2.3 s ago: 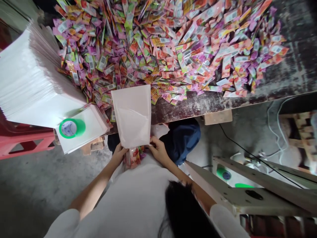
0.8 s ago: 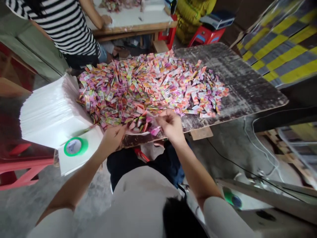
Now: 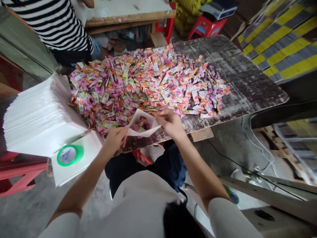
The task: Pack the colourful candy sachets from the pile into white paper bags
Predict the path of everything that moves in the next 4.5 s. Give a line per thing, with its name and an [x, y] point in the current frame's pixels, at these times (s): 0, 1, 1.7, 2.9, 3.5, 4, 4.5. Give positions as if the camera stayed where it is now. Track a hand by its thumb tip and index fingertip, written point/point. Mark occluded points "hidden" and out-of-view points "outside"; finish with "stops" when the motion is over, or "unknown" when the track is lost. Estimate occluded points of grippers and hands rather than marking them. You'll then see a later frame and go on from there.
white paper bag: [143, 126] [145, 131] [143, 131] [138, 144] [134, 146] outside hidden
left hand: [130, 126]/[124, 142] [139, 126]/[139, 124] [139, 123]/[137, 114] [133, 130]/[132, 132] [134, 134]/[131, 131] [115, 127]/[116, 125] [126, 125]/[123, 120]
right hand: [155, 113]/[160, 114] [167, 113]/[160, 108] [139, 113]/[140, 113] [153, 131]/[147, 131] [140, 138]/[139, 133] outside [143, 128]/[141, 126]

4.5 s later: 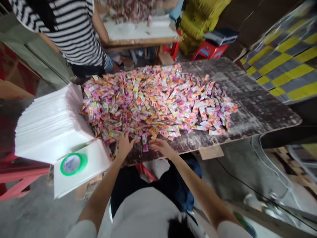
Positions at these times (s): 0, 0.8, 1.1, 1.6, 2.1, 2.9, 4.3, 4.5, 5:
right hand: [151, 145]/[149, 143] [155, 140]/[156, 135] [154, 133]/[152, 130] [160, 134]/[159, 130] [159, 140]/[154, 136] [157, 144]/[153, 140] [164, 131]/[163, 130] [154, 138]/[151, 133] [151, 139]/[147, 136]

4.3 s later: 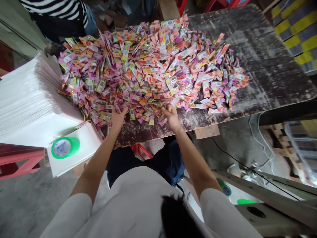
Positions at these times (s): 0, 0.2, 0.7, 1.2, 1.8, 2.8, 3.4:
bunch of colourful candy sachets: hidden hidden hidden hidden [170, 118] [172, 125] [172, 129]
left hand: [126, 108]/[123, 109] [133, 109]/[129, 108] [113, 126]/[110, 125] [112, 130]/[108, 129] [124, 110]/[120, 109] [132, 125]/[128, 122] [133, 115]/[129, 113]
right hand: [157, 111]/[157, 109] [147, 118]/[144, 113] [144, 119]/[140, 116] [148, 119]/[151, 116] [163, 115]/[167, 116] unknown

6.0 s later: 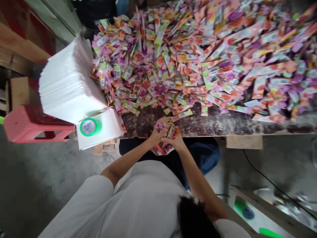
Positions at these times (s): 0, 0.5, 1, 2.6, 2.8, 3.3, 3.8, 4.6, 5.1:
white paper bag: [104, 128] [104, 128] [104, 128] [122, 121] [137, 121] [147, 118] [144, 116] [153, 98] [150, 103]
bunch of colourful candy sachets: [166, 129] [151, 138] [138, 134] [141, 117] [163, 125] [194, 134] [168, 126] [168, 129] [165, 133]
left hand: [166, 127]/[171, 118] [136, 125]/[135, 118] [129, 131]/[133, 123] [95, 133]/[95, 129] [106, 128]/[101, 123] [166, 128]/[163, 120] [160, 118]/[160, 120] [165, 133]/[161, 121] [155, 134]/[156, 136]
right hand: [159, 139]/[162, 129] [145, 140]/[147, 132] [130, 138]/[132, 130] [131, 123]/[135, 115] [158, 124]/[161, 120] [187, 133]/[189, 128] [173, 128]/[170, 124] [164, 123]/[170, 116] [163, 122]/[161, 117]

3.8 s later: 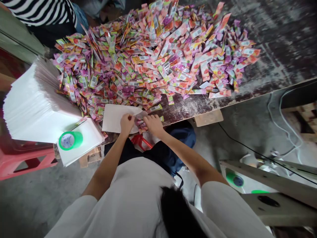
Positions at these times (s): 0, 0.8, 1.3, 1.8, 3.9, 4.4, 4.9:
white paper bag: [122, 119] [124, 101] [122, 106] [118, 109] [126, 120] stops
bunch of colourful candy sachets: [143, 122] [145, 125] [140, 129] hidden hidden hidden hidden
left hand: [134, 117]/[134, 118] [141, 129]/[134, 119] [132, 132]/[134, 134] [143, 136]/[136, 123] [132, 135]/[134, 135] [127, 129]/[129, 131] [134, 138]/[123, 127]
right hand: [147, 123]/[145, 119] [140, 120]/[144, 113] [135, 119]/[134, 115] [128, 129]/[128, 121] unknown

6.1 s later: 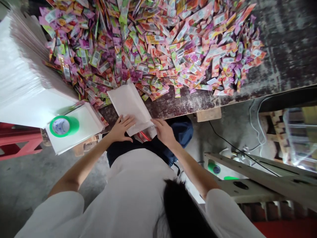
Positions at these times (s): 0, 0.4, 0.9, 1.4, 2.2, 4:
white paper bag: [131, 109] [130, 105] [129, 101] [117, 110] hidden hidden
left hand: [133, 137]/[136, 122] [128, 130]/[134, 126] [120, 117]/[119, 120] [119, 124]/[121, 122] [117, 121]/[119, 119] unknown
right hand: [152, 128]/[146, 123] [150, 120]/[145, 123] [145, 111]/[146, 114] [139, 118]/[135, 115] outside unknown

